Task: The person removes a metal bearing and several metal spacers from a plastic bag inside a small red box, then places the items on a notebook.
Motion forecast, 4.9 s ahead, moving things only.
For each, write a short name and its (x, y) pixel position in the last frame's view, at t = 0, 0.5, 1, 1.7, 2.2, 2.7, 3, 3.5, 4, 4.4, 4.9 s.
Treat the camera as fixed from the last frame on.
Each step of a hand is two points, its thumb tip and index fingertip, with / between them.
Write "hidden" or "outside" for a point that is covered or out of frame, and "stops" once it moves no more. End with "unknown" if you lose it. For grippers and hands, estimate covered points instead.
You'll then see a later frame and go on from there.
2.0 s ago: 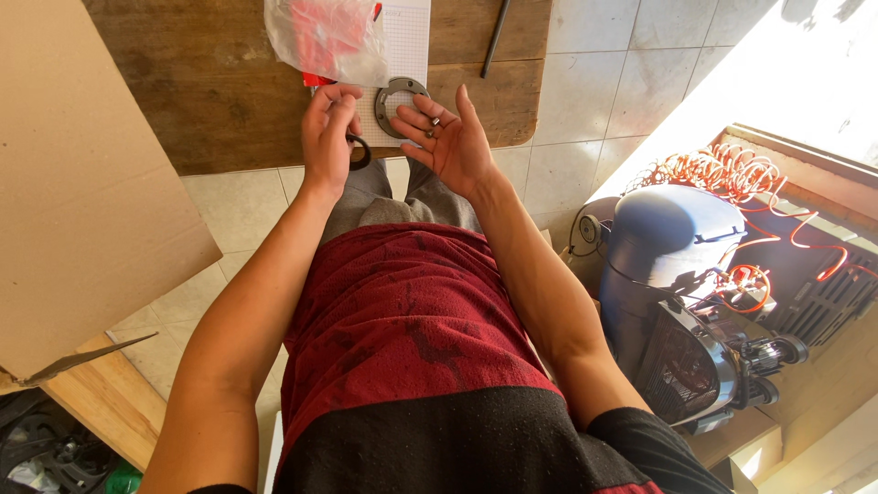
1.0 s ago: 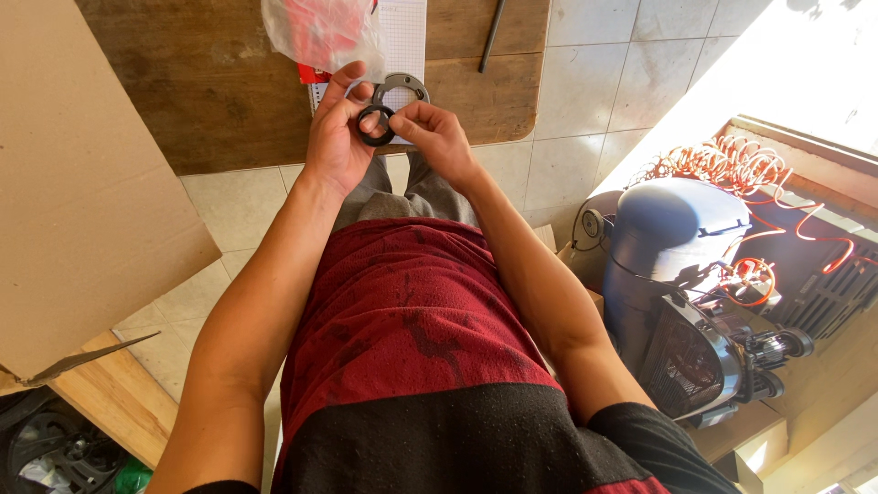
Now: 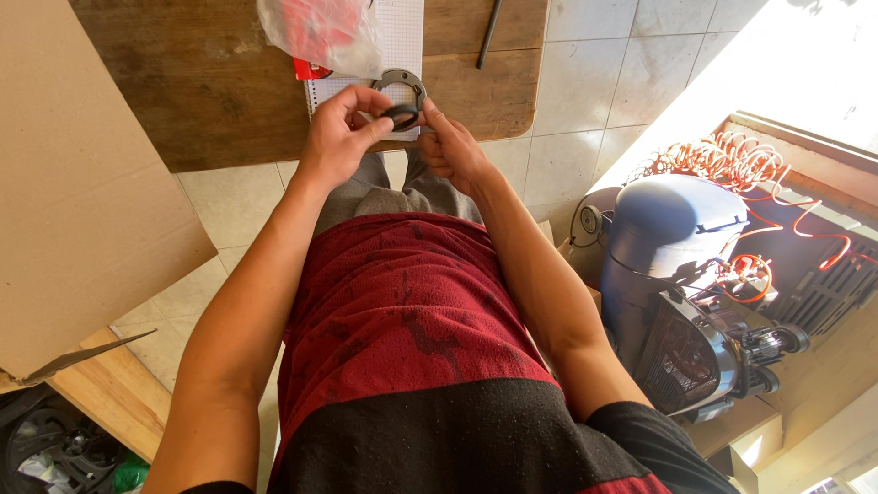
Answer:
clear plastic bag: (320, 30) (320, 30) (320, 30) (355, 10) (348, 67) (354, 89) (344, 93) (348, 69) (382, 87) (355, 99) (352, 113)
bunch of small metal spacers: hidden hidden hidden hidden hidden hidden (419, 109) (382, 122) hidden hidden hidden
left hand: (393, 123)/(389, 106) (390, 145)/(387, 131) (389, 94)/(393, 27) (369, 69)/(364, 44) (305, 51)/(305, 38) (323, 65)/(310, 47) (320, 72)/(308, 38) (345, 73)/(330, 55) (388, 129)/(376, 102) (345, 101)/(347, 96) (321, 102)/(318, 86)
right hand: (423, 103)/(408, 127) (407, 111)/(414, 104) (403, 79)/(420, 88) (381, 74)/(391, 59) (388, 78)/(408, 92) (422, 29)/(414, 71) (431, 52)/(419, 88) (381, 104)/(352, 85) (422, 72)/(402, 71) (374, 89)/(357, 89) (410, 74)/(404, 79)

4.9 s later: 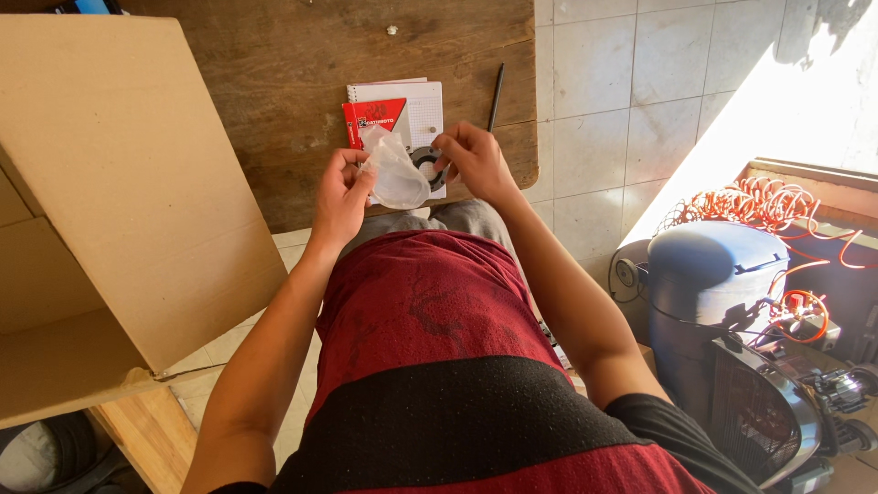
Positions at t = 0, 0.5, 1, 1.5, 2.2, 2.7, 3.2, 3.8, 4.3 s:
gray metal bearing ring: (427, 169) (427, 169) (427, 169) (427, 169) (427, 169) (427, 171) (430, 167) (449, 149) (423, 185)
black ring: (427, 169) (427, 169) (427, 169) (427, 169) (427, 169) (427, 172) (430, 168) (449, 151) hidden
clear plastic bag: (394, 172) (391, 179) (389, 177) (383, 172) (385, 181) (380, 181) (384, 173) (421, 180) (414, 168)
bunch of small metal spacers: hidden hidden hidden hidden (373, 182) (369, 182) (375, 181) (411, 177) hidden
left hand: (371, 171)/(370, 161) (370, 174)/(366, 162) (368, 172)/(358, 164) (366, 172)/(361, 165) (362, 173)/(357, 168) (376, 192)/(351, 190) (381, 192)/(369, 194) (408, 186)/(396, 182) (413, 187)/(406, 182)
right hand: (433, 144)/(429, 150) (438, 146)/(440, 128) (428, 153)/(431, 144) (387, 192)/(379, 186) (439, 171)/(457, 166) (439, 172)/(454, 164) (436, 168)/(443, 160) (460, 157)/(467, 142) (422, 193)/(429, 181)

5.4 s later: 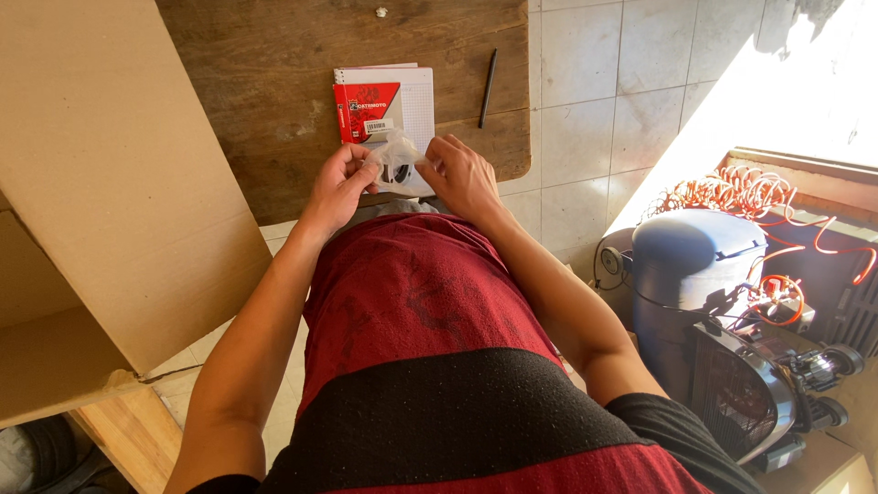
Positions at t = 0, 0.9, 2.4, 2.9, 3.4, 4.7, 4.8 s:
gray metal bearing ring: (397, 172) (396, 157) (415, 160) (415, 169) (436, 169) (415, 153) (421, 153)
black ring: hidden (396, 157) (412, 162) (413, 169) (437, 169) (417, 155) (422, 156)
clear plastic bag: (398, 162) (399, 157) (421, 133) (420, 141) (444, 138) (432, 122) (434, 118)
left hand: (377, 167)/(377, 158) (375, 145)/(377, 140) (407, 142)/(405, 133) (388, 132)/(398, 150) (415, 127)/(407, 120) (407, 138)/(404, 137) (409, 138)/(406, 137)
right hand: (419, 168)/(430, 168) (420, 148)/(421, 149) (421, 142)/(422, 141) (424, 127)/(426, 151) (453, 109)/(444, 134) (480, 108)/(487, 85) (452, 132)/(453, 99)

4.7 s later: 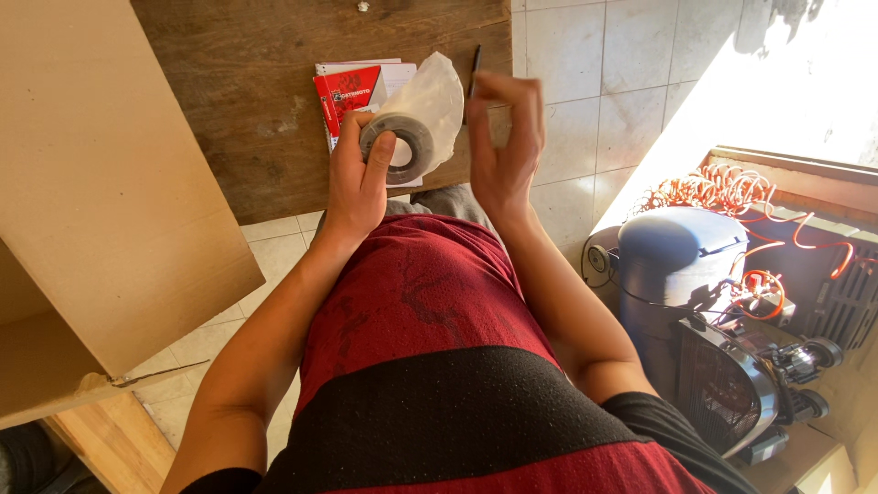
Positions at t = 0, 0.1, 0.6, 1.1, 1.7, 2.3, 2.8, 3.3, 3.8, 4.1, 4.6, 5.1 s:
gray metal bearing ring: (397, 148) (401, 148) (411, 142) (412, 135) (403, 130) (413, 166) (426, 142) (429, 145) (438, 143) (383, 138) (381, 135) (366, 140)
black ring: (398, 150) (403, 150) (411, 143) (411, 136) (412, 152) (413, 166) (426, 142) (429, 145) (438, 143) (383, 138) (381, 135) (366, 140)
clear plastic bag: (416, 118) (417, 114) (411, 137) (412, 132) (403, 130) (413, 166) (426, 142) (429, 145) (438, 143) (383, 138) (381, 135) (366, 140)
small red box: (347, 96) (347, 96) (347, 96) (347, 96) (347, 96) (347, 96) (356, 101) (370, 124) (384, 143) hidden hidden hidden
left hand: (390, 134)/(387, 134) (391, 134)/(389, 133) (388, 134)/(386, 121) (382, 131)/(384, 118) (388, 136)/(381, 121) (396, 157)/(389, 157) (355, 121)/(319, 120) (353, 141)/(332, 133) (372, 147)/(370, 156) (379, 164)/(372, 162) (388, 177)/(373, 159) (390, 168)/(376, 156)
right hand: (463, 104)/(470, 80) (435, 128)/(436, 94) (414, 142)/(415, 106) (426, 135)/(436, 112) (422, 131)/(424, 109) (411, 169)/(400, 130) (426, 142)/(425, 107) (429, 144)/(431, 111) (436, 145)/(437, 105) (392, 135)/(390, 92) (386, 136)/(384, 93) (368, 131)/(367, 88)

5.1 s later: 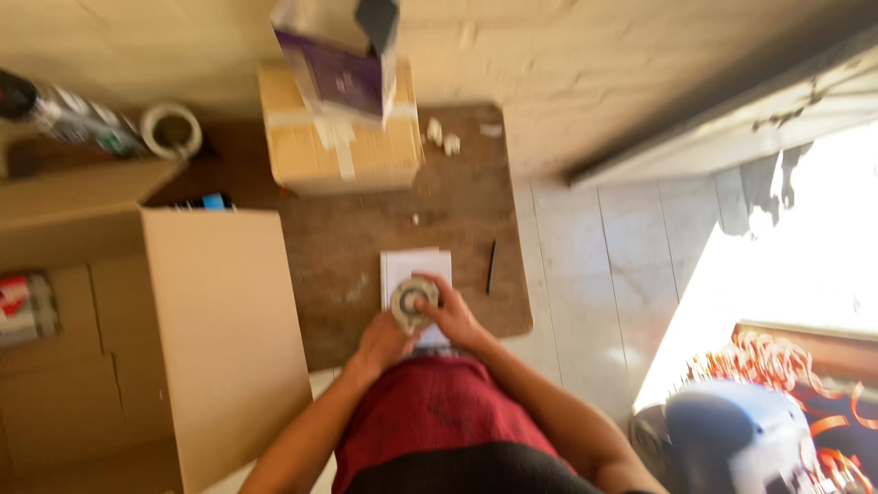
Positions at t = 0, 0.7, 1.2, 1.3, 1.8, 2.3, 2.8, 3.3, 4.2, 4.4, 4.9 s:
gray metal bearing ring: (414, 302) (454, 293) (450, 292) (447, 292) (431, 309) (432, 311) (437, 305) (442, 299) (435, 302) (436, 305) (432, 299)
clear plastic bag: (414, 302) (454, 293) (450, 291) (447, 291) (429, 309) (431, 310) (437, 305) (442, 297) (435, 300) stops
left hand: (431, 324)/(420, 315) (428, 327)/(431, 322) (414, 311)/(411, 312) (414, 311)/(410, 312) (418, 323)/(414, 312) (417, 320)/(416, 307) (419, 317)/(420, 302) (420, 316)/(428, 296) (421, 315)/(421, 297) stops
right hand: (417, 296)/(418, 267) (453, 296)/(457, 268) (451, 300)/(446, 276) (450, 301)/(442, 280) (445, 312)/(431, 305) (449, 315)/(433, 310) (434, 316)/(426, 297) (442, 303)/(431, 289) (447, 304)/(444, 295) (443, 311)/(445, 298) (438, 308)/(441, 292)

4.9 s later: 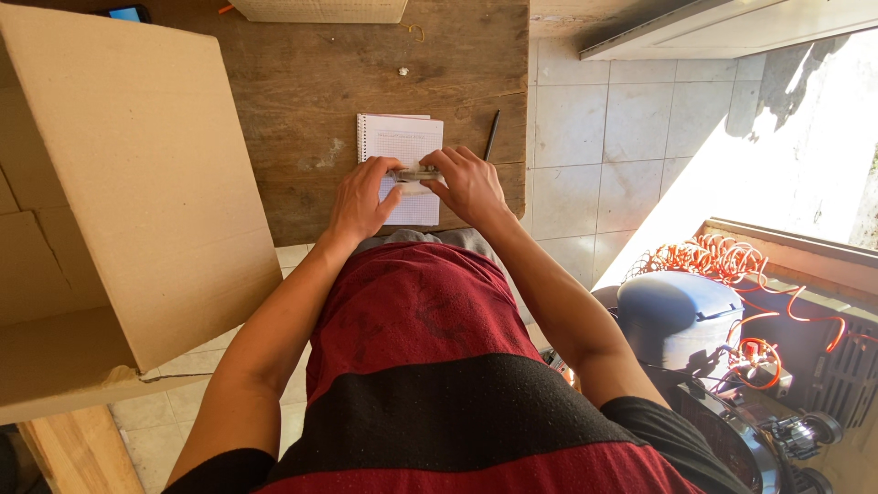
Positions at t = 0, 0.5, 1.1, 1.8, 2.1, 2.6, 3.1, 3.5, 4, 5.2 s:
gray metal bearing ring: (416, 174) (422, 190) (426, 175) (440, 173) (419, 185) (423, 188) (429, 168) (440, 169) (434, 174) (425, 174)
black ring: hidden hidden hidden (440, 174) (419, 186) (426, 181) (433, 175) (440, 169) (434, 173) (425, 173)
clear plastic bag: (416, 174) (421, 188) (426, 174) (438, 170) (419, 182) (421, 187) (425, 168) (422, 169) (420, 171) (410, 168)
small red box: (413, 185) (418, 189) (417, 190) (379, 178) (378, 150) stops
left hand: (403, 190)/(402, 170) (407, 197)/(411, 178) (406, 175)/(410, 166) (362, 172)/(351, 157) (416, 184)/(409, 172) (405, 190)/(399, 197) (422, 190)/(406, 181) (395, 170)/(391, 162) (411, 161)/(403, 145) (402, 157)/(403, 145)
right hand: (423, 186)/(427, 167) (431, 202)/(432, 185) (429, 180)/(428, 160) (453, 165)/(453, 156) (435, 178)/(432, 170) (444, 175)/(429, 151) (435, 190)/(441, 145) (470, 167)/(454, 142) (472, 169)/(449, 148) (461, 168)/(452, 157)

